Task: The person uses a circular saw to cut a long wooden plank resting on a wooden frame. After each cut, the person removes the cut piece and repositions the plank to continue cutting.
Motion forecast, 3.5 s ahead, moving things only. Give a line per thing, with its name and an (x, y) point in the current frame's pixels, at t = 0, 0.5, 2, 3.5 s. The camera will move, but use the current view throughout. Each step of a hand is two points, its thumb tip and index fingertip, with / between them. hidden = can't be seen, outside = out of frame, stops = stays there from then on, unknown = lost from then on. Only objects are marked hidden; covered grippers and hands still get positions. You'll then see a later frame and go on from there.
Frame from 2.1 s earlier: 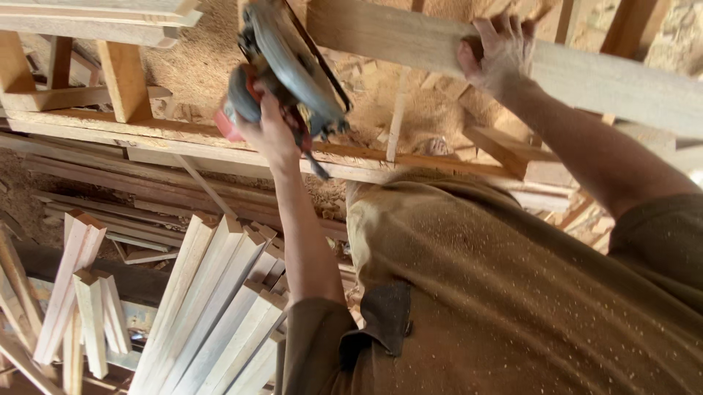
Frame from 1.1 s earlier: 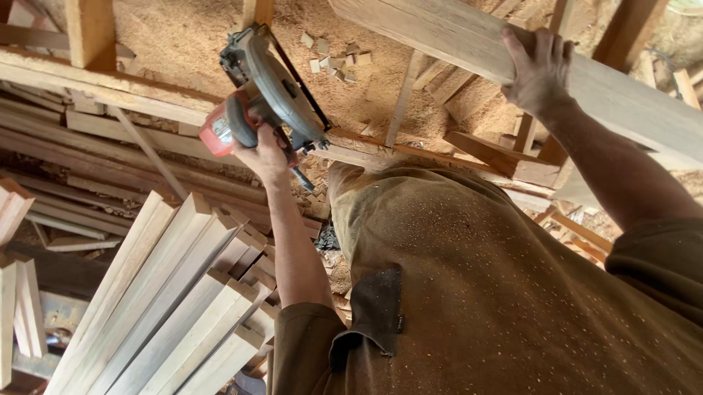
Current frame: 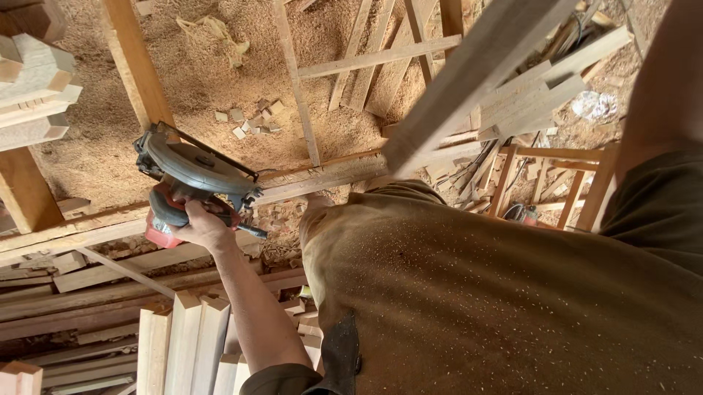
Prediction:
gray and red circular saw: (196, 181) (195, 181) (229, 158) (213, 139)
long pale wooden plank: (505, 20) (507, 35) (407, 82) (407, 80)
left hand: (194, 200)/(183, 190) (192, 199)/(169, 185) (230, 180)/(195, 165) (205, 162)/(174, 148)

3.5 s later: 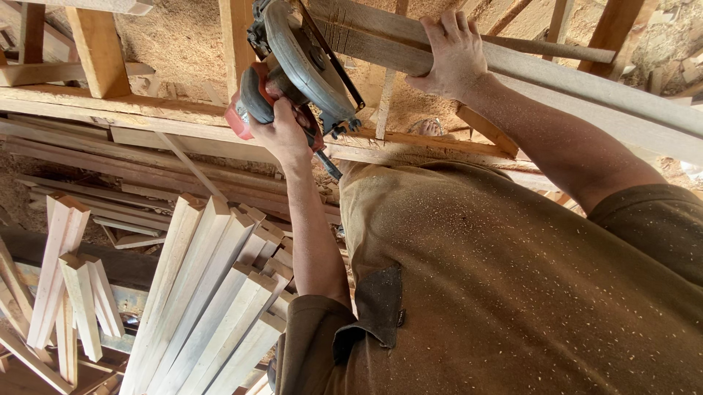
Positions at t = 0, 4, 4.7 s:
gray and red circular saw: (294, 77) (254, 105) (247, 108)
long pale wooden plank: (527, 79) (570, 16) (600, 10)
left hand: (278, 101)/(253, 73) (245, 124)/(236, 111) (254, 135)/(243, 118)
right hand: (415, 78)/(427, 19) (465, 42)/outside (470, 33)/outside

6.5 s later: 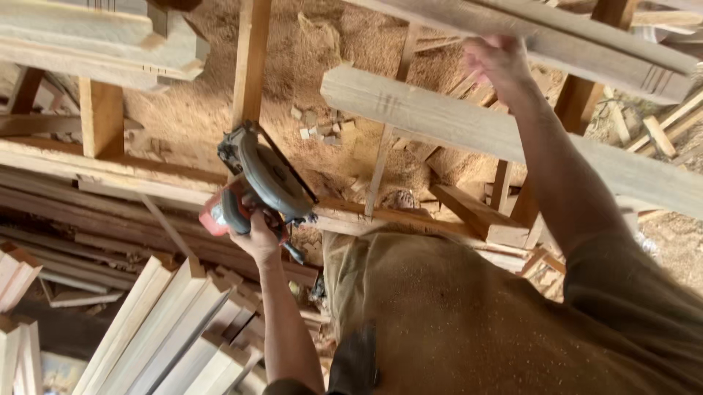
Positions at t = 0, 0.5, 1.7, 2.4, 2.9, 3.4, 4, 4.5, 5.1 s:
gray and red circular saw: (258, 184) (259, 182) (262, 182) (263, 182) (260, 180) (260, 179) (266, 193) (283, 192) (282, 185)
long pale wooden plank: (505, 27) (496, 11) (476, 198) (463, 191) (463, 191) (463, 191) (456, 184) (465, 188) (465, 187)
left hand: (258, 207)/(255, 200) (259, 210)/(258, 206) (256, 204)/(245, 181) (254, 205)/(240, 183) (256, 205)/(254, 204) (256, 205)/(256, 200) (256, 213)/(243, 196) (275, 215)/(263, 196) (272, 207)/(265, 194)
right hand: (466, 41)/(472, 43) (443, 26)/outside (458, 211)/(457, 172) (500, 162)/(518, 113) unknown

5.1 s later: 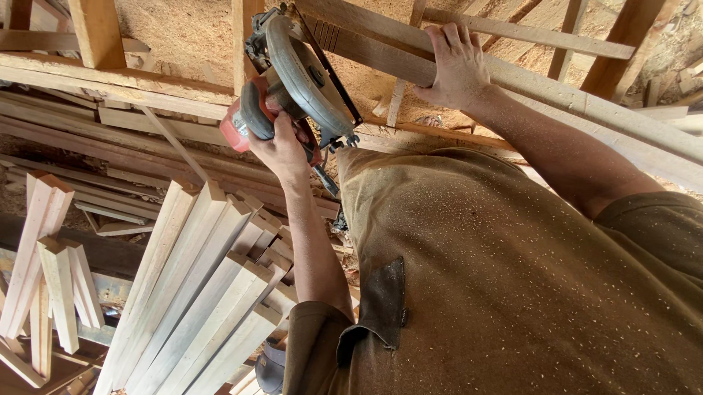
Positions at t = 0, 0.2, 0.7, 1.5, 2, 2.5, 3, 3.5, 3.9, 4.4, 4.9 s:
gray and red circular saw: (291, 88) (290, 81) (285, 74) (263, 65) (265, 88) (274, 83) (288, 61) (286, 43) (284, 36) (278, 26) (260, 29)
long pale wooden plank: (511, 90) (512, 88) (514, 87) (518, 87) (549, 98) (516, 120) (509, 117) (509, 115) (512, 117) (514, 119) (523, 131)
left hand: (281, 113)/(273, 100) (277, 109)/(262, 88) (268, 98)/(244, 75) (249, 84)/(229, 57) (248, 116)/(217, 86) (263, 112)/(236, 77) (276, 89)/(268, 66) (271, 74)/(262, 48) (266, 69)/(252, 32) (259, 57)/(250, 22) (241, 59)/(217, 17)
right hand: (420, 89)/(433, 29) (420, 90)/(431, 28) (422, 88)/(431, 31) (457, 77)/(479, 52) (502, 61)/(520, 62) (454, 126)/(483, 67) (434, 43)/(446, 46) (436, 50)/(451, 54) (431, 53)/(447, 52) (431, 56)/(448, 56) (444, 125)/(466, 62)

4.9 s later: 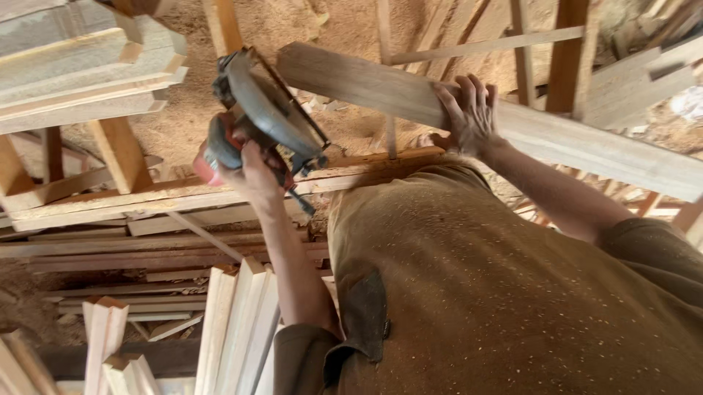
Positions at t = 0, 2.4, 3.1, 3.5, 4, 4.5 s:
gray and red circular saw: (260, 118) (291, 172) (271, 177) (275, 168) stops
long pale wooden plank: (505, 123) hidden (465, 110) (468, 119) (469, 125) (471, 125)
left hand: (251, 147)/(224, 121) (277, 207)/(257, 180) (269, 206)/(239, 181) (270, 191)/(253, 175) stops

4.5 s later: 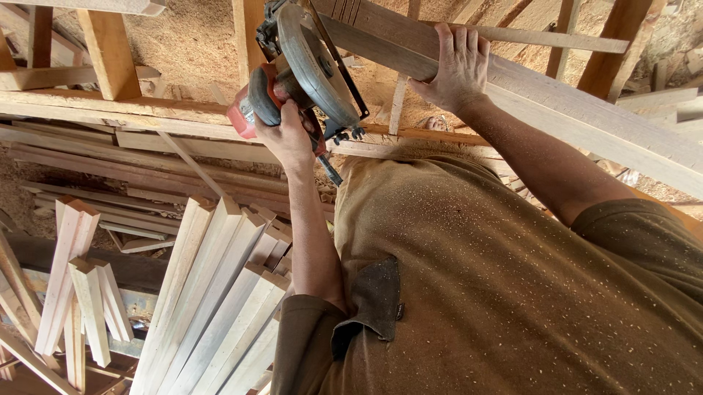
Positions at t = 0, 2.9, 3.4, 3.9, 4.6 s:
gray and red circular saw: (299, 79) (303, 49) (303, 45) (299, 33) (284, 2)
long pale wooden plank: (522, 90) hidden hidden (555, 41) (558, 39)
left hand: (286, 103)/(268, 74) (295, 70)/(288, 60) (292, 66)/(277, 42) (287, 57)/(269, 26) (270, 11)/outside

